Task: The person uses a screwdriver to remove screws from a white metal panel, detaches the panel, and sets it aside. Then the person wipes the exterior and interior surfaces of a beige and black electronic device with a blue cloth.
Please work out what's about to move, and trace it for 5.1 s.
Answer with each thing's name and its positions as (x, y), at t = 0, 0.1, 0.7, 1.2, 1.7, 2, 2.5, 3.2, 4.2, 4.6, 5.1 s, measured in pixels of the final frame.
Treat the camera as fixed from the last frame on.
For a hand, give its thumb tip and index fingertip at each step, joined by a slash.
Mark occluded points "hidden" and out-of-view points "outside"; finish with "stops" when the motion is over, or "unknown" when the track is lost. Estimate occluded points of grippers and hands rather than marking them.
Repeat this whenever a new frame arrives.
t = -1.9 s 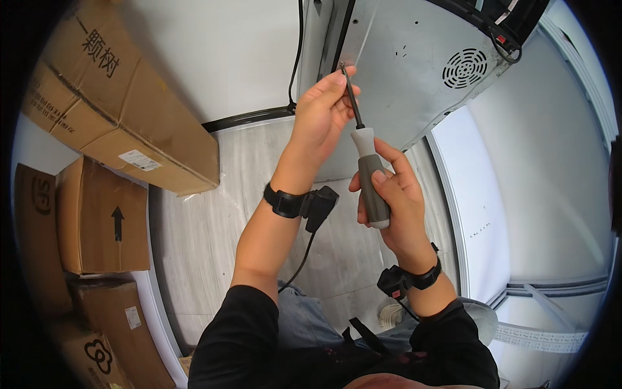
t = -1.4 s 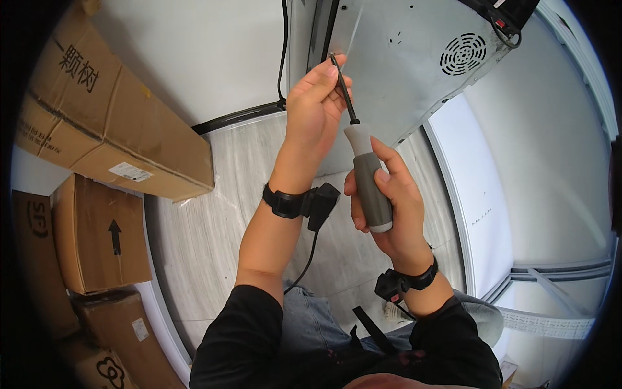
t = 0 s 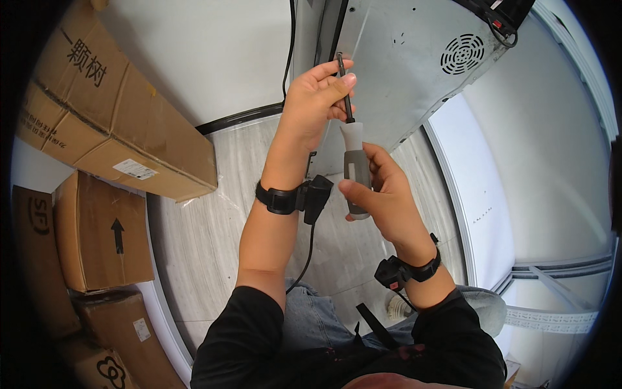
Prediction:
gray-handled screwdriver: (352, 136) (353, 135) (351, 138) (352, 137) (348, 139) (350, 138) (352, 138) (350, 144) (498, 208) (485, 228) (485, 230)
small metal screw: (339, 53) (339, 54) (338, 54) (339, 53) (339, 53) (338, 53) (338, 53) (334, 53) (482, 173) (481, 200) (470, 182)
left hand: (350, 75)/(351, 66) (348, 74)/(352, 65) (352, 76)/(350, 67) (354, 77)/(351, 67) (352, 77)/(350, 68) (352, 74)/(349, 67) (352, 69)/(351, 67) (345, 67)/(348, 67) (486, 171)/(484, 175) (483, 197)/(480, 200) (472, 180)/(473, 181)
right hand: (344, 182)/(353, 148) (341, 184)/(347, 151) (341, 184)/(344, 154) (340, 184)/(347, 163) (344, 187)/(342, 157) (341, 189)/(344, 168) (344, 183)/(353, 164) (351, 197)/(353, 171) (502, 215)/(499, 223) (487, 234)/(483, 237) (488, 236)/(484, 239)

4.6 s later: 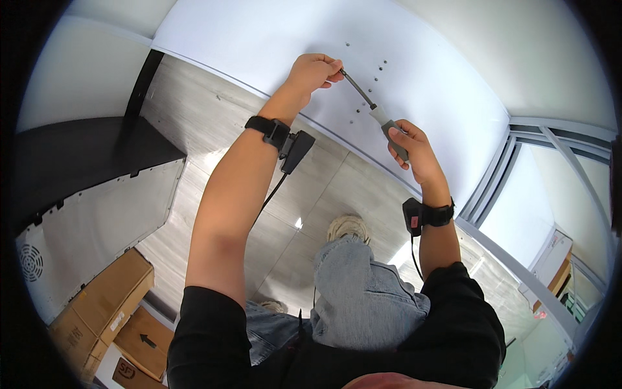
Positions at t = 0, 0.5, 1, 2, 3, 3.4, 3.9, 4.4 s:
gray-handled screwdriver: (380, 116) (392, 113) (397, 111) (119, 276) (120, 298) (117, 302) (118, 301) (121, 297)
small metal screw: (341, 69) (320, 44) (349, 50) hidden hidden hidden hidden hidden
left hand: (340, 61)/(342, 68) (317, 42)/(320, 40) (345, 52)/(346, 47) (92, 264)/(91, 249) (87, 274)/(85, 262) (84, 276)/(84, 266) (84, 278)/(85, 266) (87, 275)/(89, 260)
right hand: (391, 127)/(389, 134) (403, 122)/(400, 130) (406, 123)/(403, 133) (130, 289)/(141, 277) (124, 316)/(125, 302) (121, 320)/(122, 310) (123, 319)/(123, 306) (128, 316)/(127, 302)

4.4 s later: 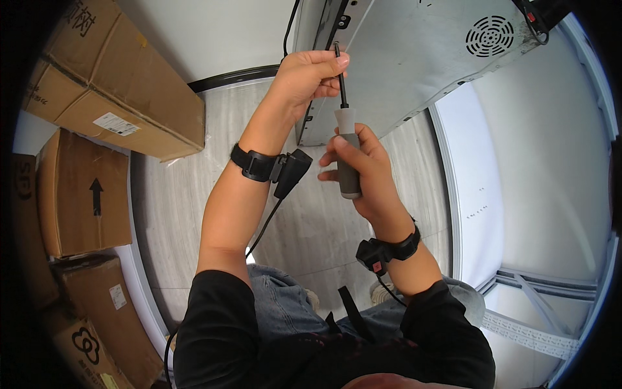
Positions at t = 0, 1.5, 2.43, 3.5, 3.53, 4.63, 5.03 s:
gray-handled screwdriver: (345, 121) (345, 125) (347, 125) (418, 143) (432, 146) (471, 235) (467, 229)
small metal screw: (336, 43) (343, 46) (347, 47) (404, 71) (421, 76) (475, 191) (477, 195)
left hand: (347, 58)/(347, 61) (358, 61)/(354, 65) (353, 55)/(355, 64) (383, 56)/(394, 64) (398, 61)/(407, 68) (466, 188)/(465, 188) (469, 194)/(470, 192)
right hand: (338, 141)/(334, 132) (324, 180)/(328, 148) (339, 178)/(340, 154) (422, 194)/(419, 174) (435, 195)/(431, 175) (471, 241)/(466, 243) (467, 234)/(462, 236)

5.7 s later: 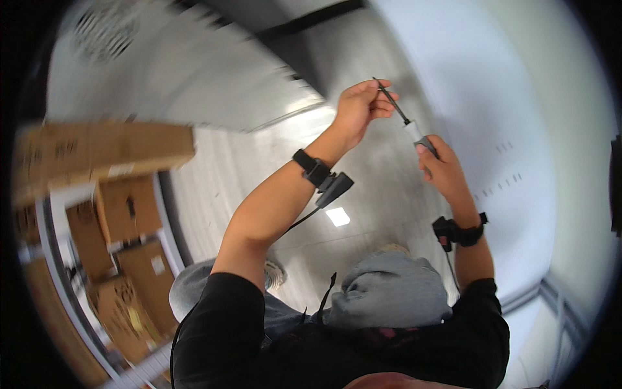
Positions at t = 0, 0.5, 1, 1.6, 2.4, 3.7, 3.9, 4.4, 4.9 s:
gray-handled screwdriver: (413, 131) (208, 192) (201, 186) (212, 181) (211, 185) (216, 188) (216, 188) (221, 202) (343, 212)
small metal screw: hidden hidden (188, 126) (200, 122) (194, 125) (192, 130) (191, 131) (203, 141) (343, 151)
left hand: (374, 83)/(389, 86) (176, 149)/(192, 140) (186, 132)/(200, 127) (203, 132)/(212, 129) (202, 134)/(211, 130) (197, 130)/(210, 132) (195, 128)/(210, 132) (196, 143)/(213, 137) (342, 141)/(350, 144)
right hand: (417, 148)/(418, 150) (215, 219)/(232, 205) (193, 208)/(202, 204) (202, 202)/(217, 192) (201, 221)/(219, 199) (214, 226)/(227, 203) (213, 227)/(224, 204) (224, 237)/(232, 213) (334, 228)/(338, 222)

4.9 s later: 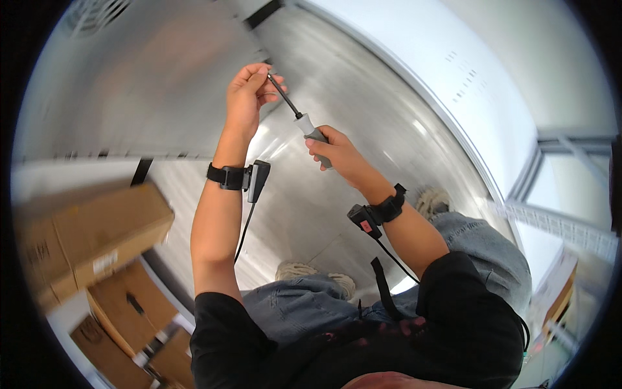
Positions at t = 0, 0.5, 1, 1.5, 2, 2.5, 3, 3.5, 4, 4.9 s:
gray-handled screwdriver: (305, 124) (409, 105) (430, 97) (419, 89) (280, 118) (220, 177) (215, 177) (214, 175) (220, 172) (219, 175)
small metal screw: (268, 74) (414, 48) (444, 50) (453, 40) stops
left hand: (263, 68)/(271, 68) (393, 56)/(393, 56) (420, 55)/(418, 53) (401, 50)/(401, 50) (243, 79)/(254, 76) (183, 147)/(190, 137) (178, 147)/(186, 139) (178, 147)/(186, 138) (187, 139)/(190, 139) (188, 138)/(192, 137)
right hand: (309, 144)/(308, 142) (406, 112)/(402, 116) (428, 101)/(423, 108) (416, 94)/(412, 101) (285, 131)/(288, 132) (230, 193)/(232, 188) (224, 191)/(225, 189) (225, 186)/(224, 189) (225, 197)/(230, 178) (234, 209)/(234, 187)

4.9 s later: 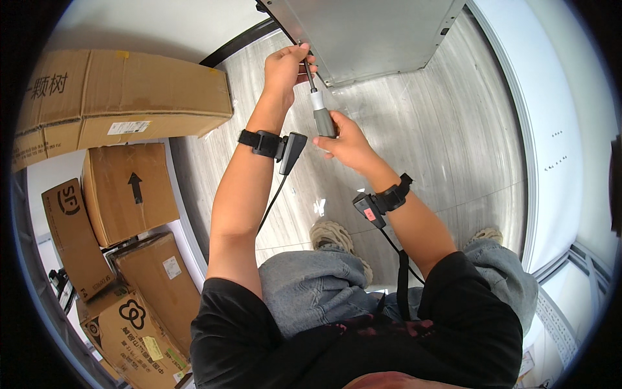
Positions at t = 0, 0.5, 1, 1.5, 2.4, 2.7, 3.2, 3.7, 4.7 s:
gray-handled screwdriver: (317, 100) (319, 101) (321, 102) (327, 104) (480, 133) (507, 148) (507, 145) (499, 133) (369, 116)
small metal screw: (300, 42) (303, 41) (306, 41) (308, 42) (496, 87) (525, 105) (526, 109) (528, 109) hidden
left hand: (309, 46)/(311, 48) (310, 46)/(312, 48) (306, 48)/(315, 47) (305, 45)/(318, 46) (490, 78)/(490, 83) (519, 102)/(517, 102) (519, 107)/(520, 106) (503, 93)/(503, 94) (355, 71)/(363, 71)
right hand: (314, 141)/(319, 121) (325, 137)/(321, 117) (331, 132)/(324, 120) (325, 142)/(334, 122) (479, 141)/(472, 140) (504, 155)/(497, 151) (506, 152)/(499, 148) (496, 141)/(489, 140) (371, 134)/(368, 128)

